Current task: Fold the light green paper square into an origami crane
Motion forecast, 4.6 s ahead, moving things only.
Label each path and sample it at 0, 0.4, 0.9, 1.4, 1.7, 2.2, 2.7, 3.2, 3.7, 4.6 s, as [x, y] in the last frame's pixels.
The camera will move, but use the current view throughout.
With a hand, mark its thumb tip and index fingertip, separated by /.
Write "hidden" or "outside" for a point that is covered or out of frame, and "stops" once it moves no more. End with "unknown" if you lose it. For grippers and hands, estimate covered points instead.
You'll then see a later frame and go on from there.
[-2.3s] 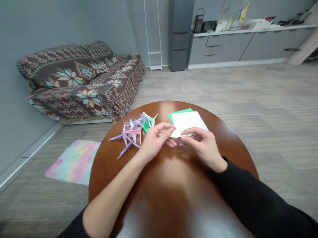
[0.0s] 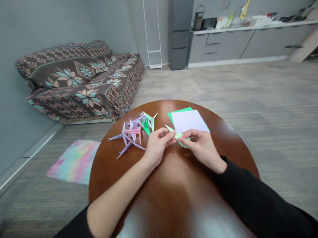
light green folded paper: [179, 138] [180, 137] [175, 146] [177, 147] [178, 148] [177, 148] [177, 148] [175, 151] stops
left hand: [178, 133]/[175, 136] [178, 131]/[174, 137] [180, 136]/[177, 137] [185, 137]/[187, 146] [186, 136]/[187, 145] [187, 138]/[184, 142] [188, 138]/[183, 143] [186, 136]/[184, 141] stops
right hand: [178, 138]/[182, 141] [178, 138]/[186, 137] [180, 137]/[181, 137] [182, 135]/[190, 129] [184, 132]/[186, 137] [181, 133]/[186, 139] [182, 135]/[187, 143] [183, 133]/[184, 138] [180, 135]/[183, 140] [183, 133]/[184, 138]

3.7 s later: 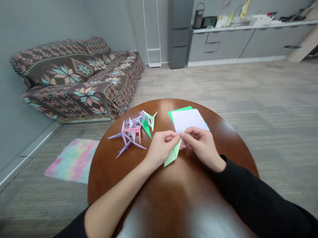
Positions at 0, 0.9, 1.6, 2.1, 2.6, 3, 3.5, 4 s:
light green folded paper: [175, 150] [176, 151] [177, 150] [179, 147] [178, 147] [176, 135] stops
left hand: [187, 136]/[185, 140] [187, 135]/[185, 139] [188, 136]/[187, 140] [188, 137]/[188, 141] [188, 137]/[186, 140] [175, 130]/[172, 131] [169, 122]/[171, 123] [181, 135]/[179, 136]
right hand: [180, 133]/[184, 139] [184, 131]/[185, 137] [184, 130]/[185, 137] [187, 128]/[192, 137] [182, 133]/[189, 141] [188, 131]/[189, 132] [180, 135]/[180, 139] [180, 135]/[182, 139]

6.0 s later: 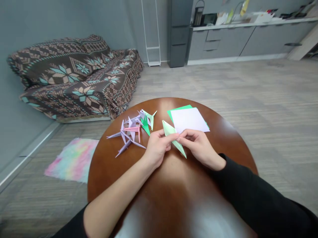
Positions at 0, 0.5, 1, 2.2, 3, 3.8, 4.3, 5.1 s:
light green folded paper: [173, 136] [174, 136] [173, 137] [166, 128] [175, 132] [180, 145] [177, 130] [174, 134]
left hand: [181, 134]/[175, 140] [179, 131]/[174, 136] [178, 132]/[175, 136] [177, 130]/[170, 137] [185, 136]/[181, 137] [190, 148]/[187, 152] [173, 125]/[174, 125] [182, 134]/[180, 132]
right hand: [176, 137]/[179, 143] [176, 137]/[177, 142] [177, 137]/[177, 140] [180, 139]/[180, 142] [180, 132]/[182, 133] [185, 128]/[185, 126] [185, 129]/[188, 128] [183, 133]/[185, 133]

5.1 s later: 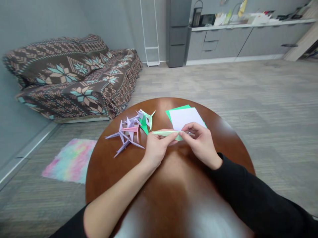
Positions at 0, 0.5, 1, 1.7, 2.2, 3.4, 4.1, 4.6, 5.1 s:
light green folded paper: [172, 134] [172, 134] [173, 135] [172, 134] [171, 138] [169, 135] [168, 134] [177, 134] [180, 137]
left hand: [180, 134]/[178, 132] [181, 134]/[179, 131] [177, 131]/[179, 132] [178, 132]/[177, 132] [175, 130]/[175, 133] [177, 131]/[176, 131] [174, 130]/[172, 131] [175, 131]/[177, 131] [181, 137]/[179, 134]
right hand: [180, 133]/[183, 133] [180, 132]/[184, 133] [179, 132]/[183, 132] [178, 134]/[181, 135] [179, 136]/[178, 138] [178, 134]/[180, 134] [177, 133]/[180, 132] [187, 125]/[189, 125] [183, 128]/[187, 124]

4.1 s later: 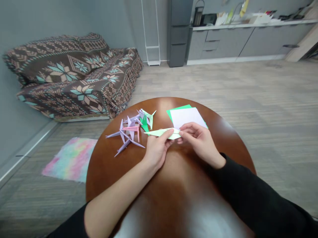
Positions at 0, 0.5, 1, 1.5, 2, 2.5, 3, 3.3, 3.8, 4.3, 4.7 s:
light green folded paper: [169, 134] [178, 133] [181, 137] [177, 134] [178, 141] [175, 131] [181, 130] stops
left hand: [175, 130]/[173, 130] [177, 130]/[178, 131] [182, 136]/[180, 133] [176, 134]/[176, 132] [180, 134]/[177, 133] [178, 132]/[175, 130] [177, 130]/[174, 128] [176, 133]/[174, 134] [179, 133]/[176, 131] [179, 132]/[171, 126] [177, 130]/[175, 132]
right hand: [179, 133]/[181, 131] [188, 125]/[190, 124] [184, 127]/[189, 124] [179, 128]/[183, 135] [181, 127]/[184, 133] [180, 130]/[181, 130] [177, 135]/[179, 129] [177, 137]/[179, 133] [180, 134]/[181, 136] stops

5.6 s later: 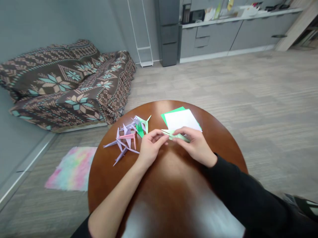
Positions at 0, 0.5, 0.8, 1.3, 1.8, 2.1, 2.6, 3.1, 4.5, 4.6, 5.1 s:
right hand: [174, 139]/[173, 137] [173, 140]/[175, 143] [173, 140]/[174, 144] [174, 141]/[174, 143] [173, 142]/[173, 144] [174, 140]/[174, 143] [173, 141]/[173, 143] [172, 140]/[175, 138] [170, 141]/[173, 141] [170, 141]/[173, 141] [171, 139]/[174, 139]

